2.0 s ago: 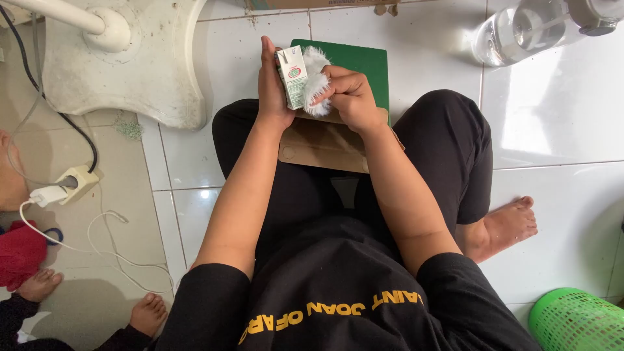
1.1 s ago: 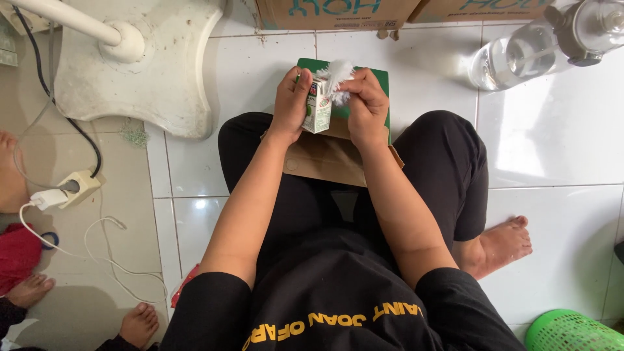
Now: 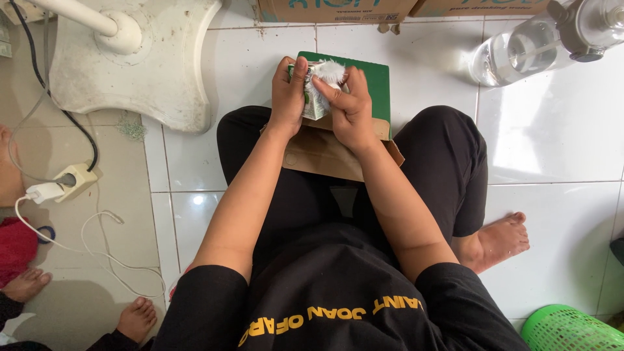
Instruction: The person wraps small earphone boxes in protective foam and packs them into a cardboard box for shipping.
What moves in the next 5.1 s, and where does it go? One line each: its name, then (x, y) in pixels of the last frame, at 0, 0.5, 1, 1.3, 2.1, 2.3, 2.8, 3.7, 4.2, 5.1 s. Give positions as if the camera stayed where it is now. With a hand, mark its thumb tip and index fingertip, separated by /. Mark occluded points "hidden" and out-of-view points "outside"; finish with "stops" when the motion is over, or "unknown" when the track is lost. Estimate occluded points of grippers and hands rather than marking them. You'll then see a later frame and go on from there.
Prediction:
fluffy white cloth: (329, 76) (328, 73) (330, 73) (343, 66) (321, 81) (322, 93) (322, 94) (324, 94) (324, 90) (322, 89)
left hand: (302, 59)/(298, 79) (303, 59)/(300, 78) (285, 57)/(302, 73) (289, 56)/(301, 75) (289, 54)/(310, 72) (291, 53)/(303, 75) (290, 52)/(305, 72) (297, 55)/(304, 76) (296, 53)/(301, 76) (289, 53)/(305, 72)
right hand: (337, 88)/(315, 80) (335, 87)/(312, 73) (337, 86)/(328, 67) (351, 75)/(350, 51) (329, 98)/(310, 97) (330, 101)/(320, 115) (331, 101)/(323, 114) (337, 104)/(323, 111) (333, 97)/(322, 111) (330, 99)/(322, 107)

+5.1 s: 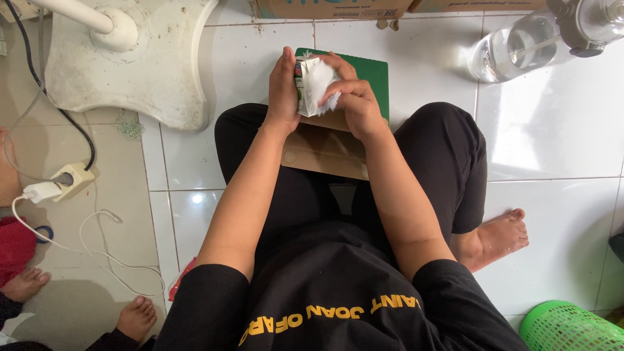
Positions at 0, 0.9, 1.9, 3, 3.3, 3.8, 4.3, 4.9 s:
small green and white carton: (303, 87) (311, 89) (314, 91) (304, 80) (300, 76) (306, 81) (315, 93) (323, 106)
fluffy white cloth: (321, 86) (325, 80) (331, 67) (317, 85) (314, 85) (322, 91) (321, 60) (324, 66)
left hand: (288, 49)/(304, 68) (298, 51)/(304, 70) (304, 54)/(305, 73) (285, 44)/(297, 69) (282, 43)/(297, 63) (290, 43)/(299, 66) (306, 54)/(311, 70) (329, 85)/(320, 93)
right hand: (330, 96)/(321, 104) (330, 96)/(322, 99) (336, 87)/(329, 84) (333, 102)/(321, 106) (317, 112)/(309, 106) (331, 107)/(322, 107) (335, 81)/(324, 62) (339, 75)/(327, 92)

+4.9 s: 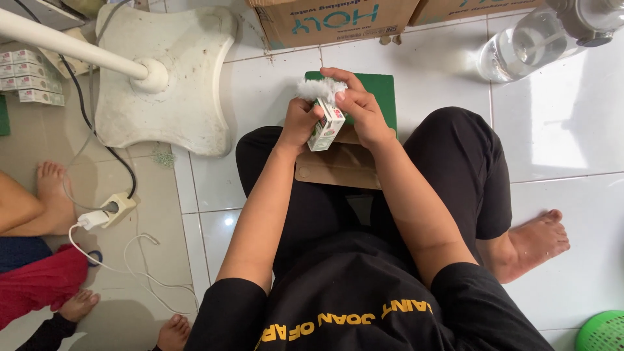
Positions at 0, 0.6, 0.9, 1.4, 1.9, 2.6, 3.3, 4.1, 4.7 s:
small green and white carton: (326, 125) (298, 93) (311, 95) (323, 95) (309, 92) (307, 98) (302, 99) (296, 101) (298, 95)
fluffy white cloth: (321, 90) (342, 85) (342, 79) (340, 83) (341, 92) (316, 77) (310, 91) (308, 86) (306, 91)
left hand: (329, 106)/(323, 114) (264, 72)/(300, 72) (286, 72)/(303, 71) (305, 79)/(311, 61) (289, 72)/(304, 60) (291, 72)/(308, 56) (290, 76)/(302, 60) (280, 74)/(301, 73) (288, 77)/(303, 75)
right hand: (335, 96)/(326, 112) (366, 67)/(346, 65) (361, 70)/(343, 71) (346, 81)/(335, 83) (362, 74)/(347, 78) (322, 105)/(311, 83) (300, 132)/(296, 101) (291, 152)/(295, 92) (292, 156)/(288, 102)

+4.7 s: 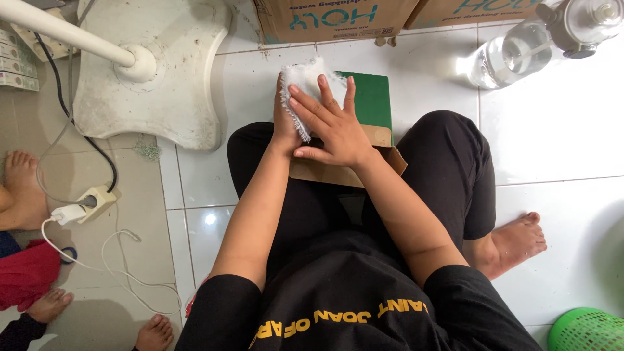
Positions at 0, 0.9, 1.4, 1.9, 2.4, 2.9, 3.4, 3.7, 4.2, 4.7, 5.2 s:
small green and white carton: (300, 93) (302, 86) (286, 82) (303, 121) (320, 119) (322, 99) (327, 95) (319, 90) hidden hidden hidden
fluffy white cloth: (310, 90) (325, 71) (332, 85) (342, 84) (343, 75) (347, 69) (347, 65) (348, 64) (349, 65) (345, 67) (341, 76)
green cardboard box with brown flaps: (341, 129) (341, 129) (341, 129) (342, 121) (341, 116) (342, 110) (341, 107) (342, 106) (343, 110) (344, 112) (342, 120)
left hand: (291, 74)/(306, 73) (279, 76)/(301, 69) (268, 67)/(295, 73) (312, 120)/(299, 99) (320, 113)/(310, 97) (332, 108)/(305, 90) (341, 113)/(309, 89) (345, 112)/(334, 102) (336, 115)/(331, 112) (325, 125)/(318, 129) (352, 124)/(318, 132)
right hand: (293, 155)/(291, 100) (327, 102)/(318, 73) (347, 109)/(340, 83) (376, 119)/(361, 104) (370, 102)/(360, 91) (369, 93)/(399, 90) (369, 92)/(391, 89) (368, 90)/(393, 86) (369, 90)/(395, 82) (369, 92)/(388, 81) (367, 99)/(392, 83)

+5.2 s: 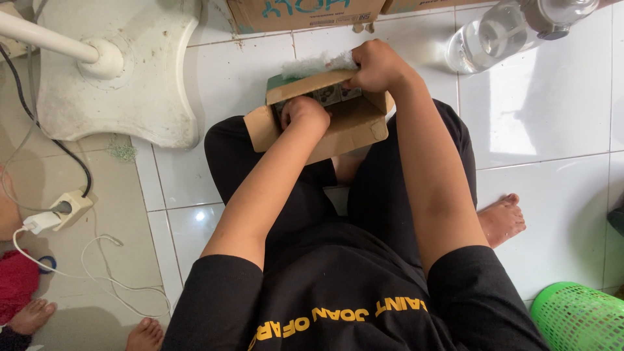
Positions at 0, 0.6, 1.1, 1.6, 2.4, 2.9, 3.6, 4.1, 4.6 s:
small green and white carton: hidden hidden outside outside (300, 29) (289, 61) (293, 60) (287, 68) (275, 77)
fluffy white cloth: (317, 64) (318, 73) (343, 45) outside (329, 66) (320, 85) (306, 38) (292, 28) (281, 48)
left hand: (332, 114)/(298, 123) (324, 131)/(311, 119) (314, 157)/(302, 136) (315, 151)/(298, 138) (303, 125)/(296, 126) (303, 88)/(276, 43) (301, 91)/(274, 45) (293, 85)/(273, 54) (292, 86)/(279, 79)
right hand: (345, 87)/(369, 70) (340, 101)/(365, 88) (364, 2)/(362, 15) outside (309, 22)/(318, 32) (297, 49)/(296, 54) (309, 66)/(295, 55) (273, 83)/(281, 35) (278, 102)/(268, 70)

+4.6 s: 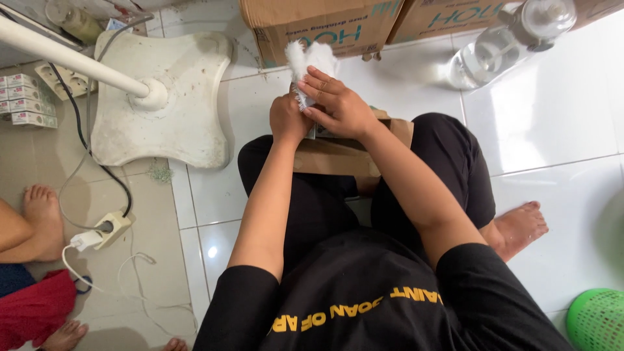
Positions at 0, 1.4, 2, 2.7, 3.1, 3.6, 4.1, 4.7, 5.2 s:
small green and white carton: (300, 95) (328, 78) (325, 67) (314, 63) (322, 69) (323, 74) (324, 81) (321, 76) (322, 73)
fluffy white cloth: (310, 64) (328, 45) (334, 32) (322, 37) (335, 42) (335, 52) stops
left hand: (315, 102)/(303, 96) (330, 86)/(317, 60) (343, 78)/(316, 44) (327, 80)/(300, 42) (331, 93)/(311, 54) (332, 97)/(314, 57) (328, 103)/(314, 63) (327, 103)/(312, 60) (330, 94)/(312, 56)
right hand: (307, 110)/(299, 83) (320, 90)/(320, 53) (328, 62)/(325, 38) (338, 63)/(323, 61) (344, 53)/(337, 46) (336, 70)/(335, 48) (325, 73)/(330, 53) (333, 82)/(330, 47) (337, 73)/(332, 51)

